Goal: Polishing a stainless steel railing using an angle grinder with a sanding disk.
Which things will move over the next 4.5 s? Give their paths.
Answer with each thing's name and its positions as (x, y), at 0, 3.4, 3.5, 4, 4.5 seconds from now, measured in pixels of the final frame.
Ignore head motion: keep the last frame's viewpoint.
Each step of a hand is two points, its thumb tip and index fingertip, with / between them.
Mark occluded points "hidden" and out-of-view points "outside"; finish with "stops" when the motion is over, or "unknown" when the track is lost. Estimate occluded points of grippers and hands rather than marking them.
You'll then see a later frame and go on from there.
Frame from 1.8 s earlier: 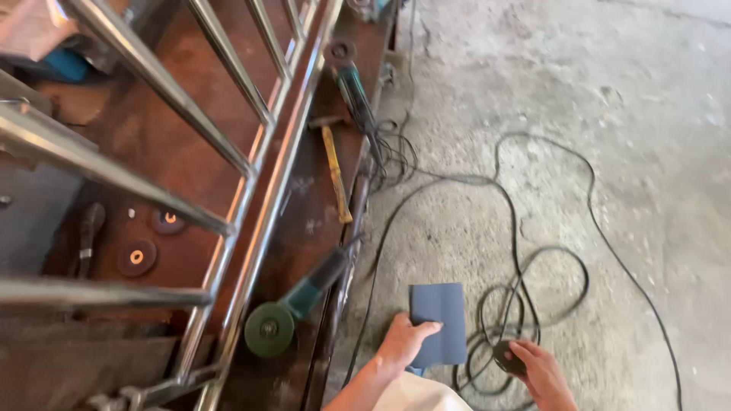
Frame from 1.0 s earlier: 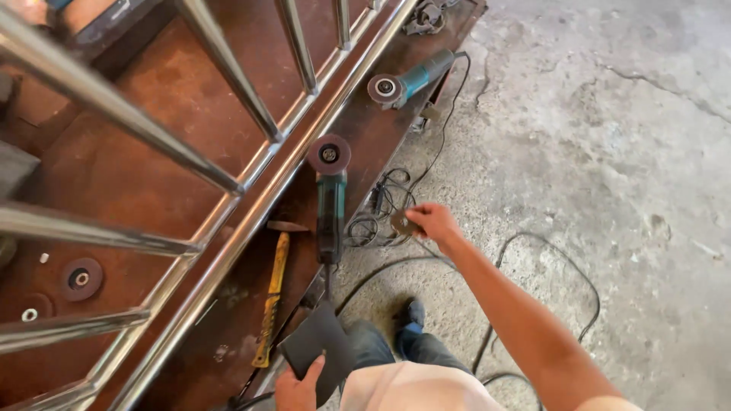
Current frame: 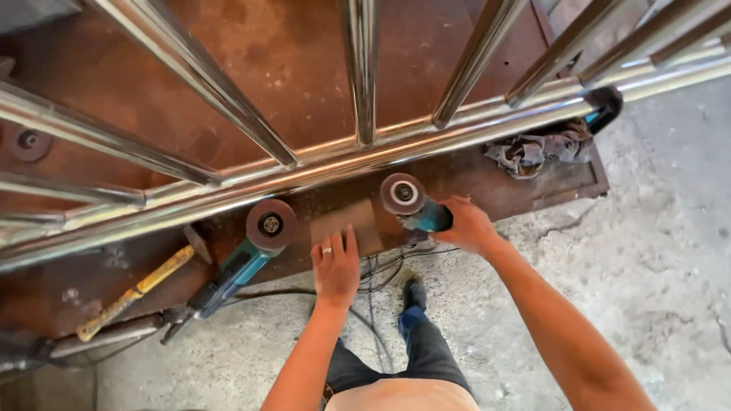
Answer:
small brown flap disc with white ring: (402, 193) (364, 261) (366, 264) (365, 230) (363, 231)
square sandpaper sheet: (346, 226) (334, 244) stops
black lock nut: (403, 192) (366, 258) (368, 261) (366, 229) (361, 234)
left hand: (347, 244)/(351, 227) (366, 261)/(363, 254) (367, 261)/(364, 256) (365, 242)/(369, 237) (362, 246)/(366, 241)
right hand: (433, 240)/(440, 209) (428, 218)/(416, 197) (433, 222)/(419, 199) (373, 234)/(371, 197) (381, 227)/(370, 183)

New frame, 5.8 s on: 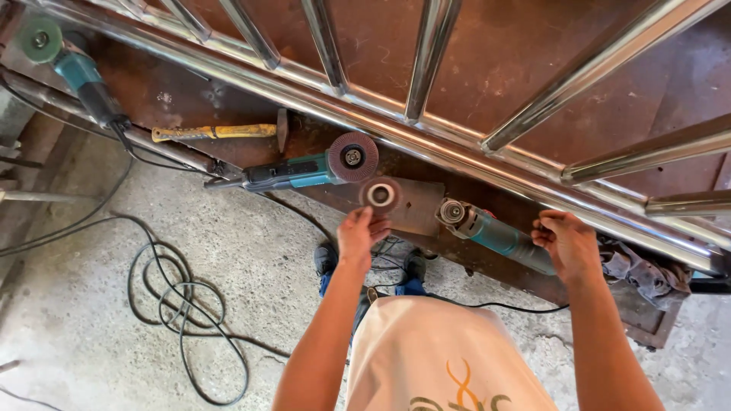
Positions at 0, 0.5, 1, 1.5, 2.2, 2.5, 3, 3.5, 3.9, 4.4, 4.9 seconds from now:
teal and grey angle grinder: (497, 236) (489, 229) (491, 230) (512, 238) (527, 306) (534, 281) (523, 255) (536, 266) stops
small brown flap disc with white ring: (380, 195) (363, 196) stops
dark olive backing disc: hidden hidden hidden hidden hidden hidden hidden hidden (424, 209) (482, 232) (486, 228)
square sandpaper sheet: (416, 205) (416, 205) (416, 205) (416, 205) (416, 205) (415, 202) (415, 172) (361, 237) (357, 235) (403, 195) (403, 194)
left hand: (369, 210)/(372, 207) (367, 213)/(356, 219) (404, 232)/(393, 206) (424, 233)/(412, 216) (422, 244)/(418, 211) (417, 244)/(422, 196) (408, 193)/(405, 186) (350, 249)/(355, 258) (350, 246)/(350, 252) (423, 221)/(414, 209) (489, 244)/(480, 209)
right hand: (544, 220)/(542, 213) (482, 248)/(501, 215) (483, 255)/(502, 217) (511, 262)/(538, 228) (507, 326)/(527, 293) (515, 303)/(533, 270) (512, 279)/(529, 249) (396, 220)/(410, 189) (423, 213)/(433, 210) (493, 229)/(493, 237) (494, 228)/(494, 232)

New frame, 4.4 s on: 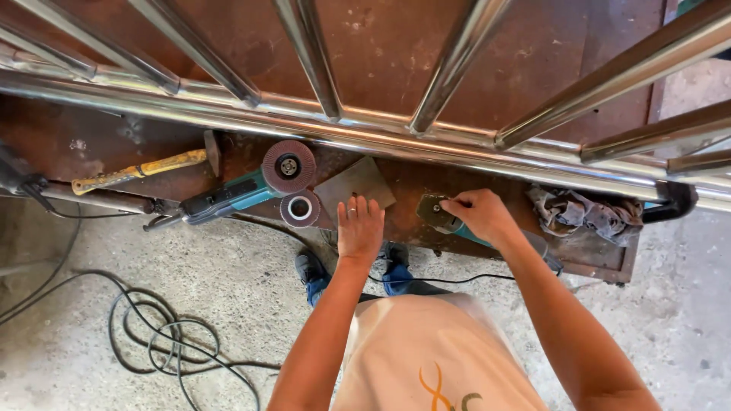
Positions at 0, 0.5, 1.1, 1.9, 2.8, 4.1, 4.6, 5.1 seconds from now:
teal and grey angle grinder: (480, 234) (480, 234) (456, 218) (463, 231) stops
dark olive backing disc: (436, 210) (438, 206) (418, 208) (418, 208) (418, 208) hidden hidden hidden
square sandpaper sheet: (355, 188) (355, 188) (355, 188) (347, 180) (379, 171) (341, 160) stops
square sandpaper sheet: hidden hidden hidden hidden (345, 189) (420, 204) (417, 166) (417, 166)
left hand: (383, 210)/(371, 200) (447, 220)/(432, 187) (347, 213)/(327, 204) (336, 206)/(337, 195) (363, 216)/(361, 212) (382, 205)/(355, 190) (363, 197)/(348, 179) (367, 186)/(339, 175)
right hand: (449, 204)/(452, 211) (450, 202)/(453, 206) (455, 243)/(468, 213) (466, 200)/(471, 193) (421, 202)/(426, 213) (444, 188)/(463, 183) (398, 160)/(402, 156) (368, 155)/(370, 155)

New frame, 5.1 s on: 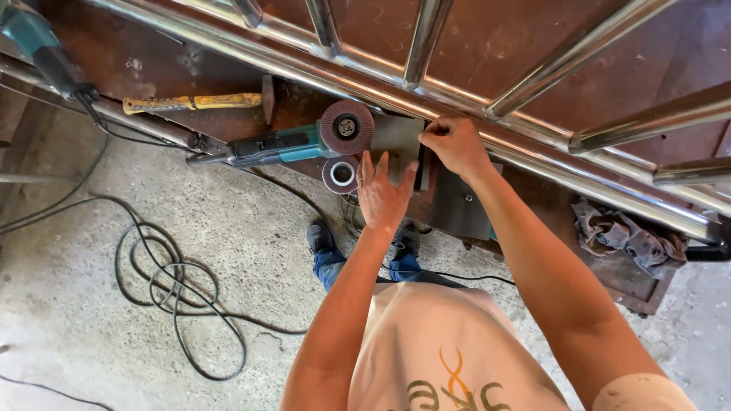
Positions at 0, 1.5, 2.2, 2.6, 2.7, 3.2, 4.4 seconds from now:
square sandpaper sheet: hidden (383, 160) (383, 160) (383, 160) (382, 163) (392, 148) (458, 194)
left hand: (417, 170)/(388, 154) (445, 186)/(437, 163) (481, 241)/(472, 202) (428, 205)/(399, 182) (406, 190)/(362, 168) (390, 183)/(386, 169) (473, 231)/(468, 198)
right hand: (424, 140)/(425, 140) (490, 209)/(497, 220) (470, 188)/(506, 170) (487, 185)/(522, 174) (494, 187)/(525, 177) (509, 195)/(527, 187) (480, 198)/(497, 199)

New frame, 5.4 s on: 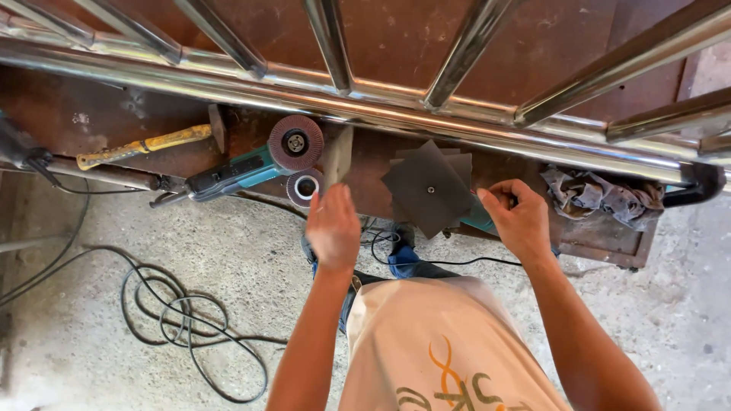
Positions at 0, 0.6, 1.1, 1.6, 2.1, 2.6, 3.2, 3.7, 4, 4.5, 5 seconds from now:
square sandpaper sheet: (337, 158) (429, 206) (427, 194) (424, 191) (423, 194) (419, 196) (421, 199) (421, 193) (427, 192) (419, 189) (420, 191)
black lock nut: hidden hidden hidden hidden (478, 180) (463, 179) (431, 190) stops
left hand: (347, 192)/(345, 186) (388, 187)/(383, 204) (388, 181)/(376, 195) (435, 210)/(428, 182) (448, 230)/(438, 191) (447, 231)/(435, 189) (449, 238)/(436, 195) (451, 236)/(441, 195) (446, 236)/(442, 196) (442, 236)/(441, 195) (439, 236)/(442, 196)
right hand: (480, 196)/(490, 195) (457, 176)/(466, 181) (448, 172)/(465, 176) (444, 169)/(465, 175) (455, 182)/(468, 167) (439, 180)/(461, 163) (426, 198)/(425, 176) (427, 197)/(431, 175) (428, 197)/(432, 170) (441, 188)/(456, 148) (453, 185)/(463, 147)

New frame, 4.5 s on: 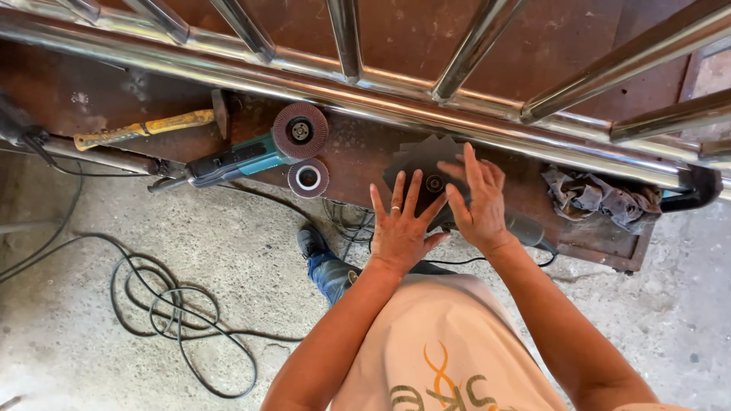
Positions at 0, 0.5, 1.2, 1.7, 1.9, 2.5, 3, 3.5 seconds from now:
left hand: (447, 234)/(447, 193) (444, 234)/(448, 194) (440, 237)/(440, 203) (443, 239)/(439, 201) (445, 240)/(442, 201) (436, 227)/(444, 200) (436, 233)/(432, 206) (433, 234)/(445, 200)
right hand: (449, 186)/(465, 146) (460, 183)/(471, 146) (427, 193)/(441, 171) (437, 194)/(442, 184) (443, 200)/(441, 182) (439, 192)/(449, 176) (435, 187)/(442, 176) (435, 188)/(436, 168)

